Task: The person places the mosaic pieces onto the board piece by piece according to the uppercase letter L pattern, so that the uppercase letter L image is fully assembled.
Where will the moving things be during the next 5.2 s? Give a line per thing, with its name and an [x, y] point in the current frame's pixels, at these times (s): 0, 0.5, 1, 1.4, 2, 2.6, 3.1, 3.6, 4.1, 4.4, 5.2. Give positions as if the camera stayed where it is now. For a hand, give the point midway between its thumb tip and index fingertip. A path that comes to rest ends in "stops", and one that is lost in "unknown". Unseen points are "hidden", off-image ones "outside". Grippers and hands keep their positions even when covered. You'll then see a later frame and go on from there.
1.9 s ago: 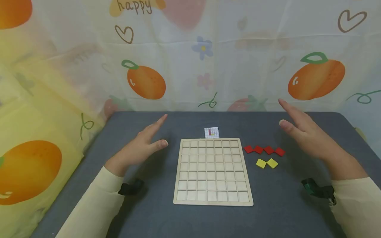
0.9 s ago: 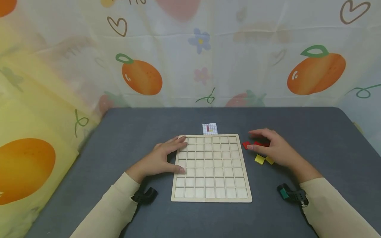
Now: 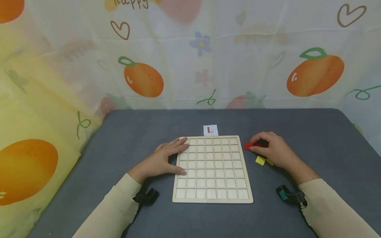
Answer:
red square tile: [248, 146] [248, 143] [236, 142] [223, 147] [214, 139] [200, 139] [201, 148] stops
right hand: [246, 147] [243, 143] [232, 142] [219, 146] [211, 139] [198, 138] [198, 147] [198, 148] [197, 141] [203, 132] [239, 124]

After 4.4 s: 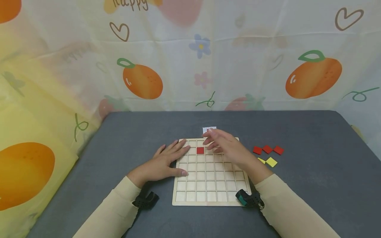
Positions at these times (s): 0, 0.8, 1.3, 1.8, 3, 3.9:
red square tile: [257, 150] [257, 150] [257, 150] [257, 150] [256, 141] [234, 149]
right hand: [203, 133] [239, 126] [257, 128] [253, 145] [252, 141] [230, 148]

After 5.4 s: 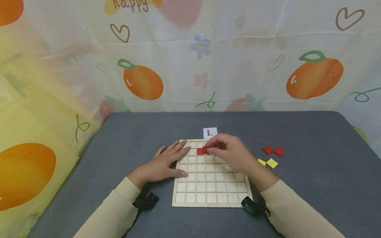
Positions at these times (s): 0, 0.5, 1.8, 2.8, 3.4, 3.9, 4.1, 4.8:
red square tile: [206, 150] [201, 157] stops
right hand: [204, 149] [199, 154] [196, 152] [243, 123] [268, 129] [263, 146] [263, 149] [262, 145]

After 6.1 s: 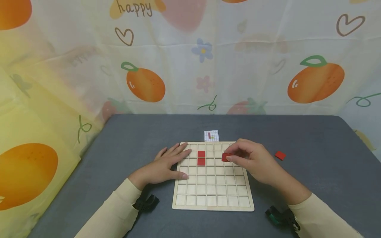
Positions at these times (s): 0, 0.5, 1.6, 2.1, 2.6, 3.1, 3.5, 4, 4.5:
red square tile: [226, 157] [205, 158] [201, 170] stops
right hand: [222, 157] [202, 159] [198, 168] [197, 170] [195, 161] [212, 140] [235, 136] [264, 135] [283, 135]

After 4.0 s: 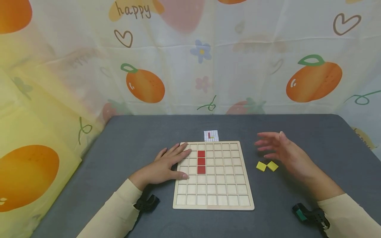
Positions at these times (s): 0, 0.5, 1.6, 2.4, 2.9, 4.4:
red square tile: [279, 154] [279, 154] [279, 153] [260, 155] [239, 165] [201, 179]
right hand: [262, 135] [282, 134] [273, 153] [256, 154] [235, 165] [198, 177]

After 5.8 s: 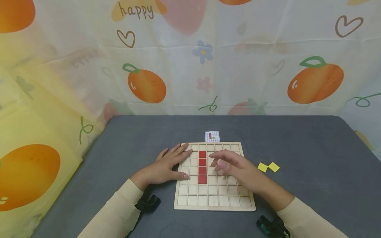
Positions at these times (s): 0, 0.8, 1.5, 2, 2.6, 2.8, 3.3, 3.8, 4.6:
yellow square tile: [263, 167] [263, 167] [263, 167] [262, 166] [263, 163] [260, 163] [249, 168] [234, 176] [214, 180]
right hand: [210, 159] [248, 147] [261, 151] [256, 166] [256, 162] [255, 161] [244, 167] [229, 174] [210, 177]

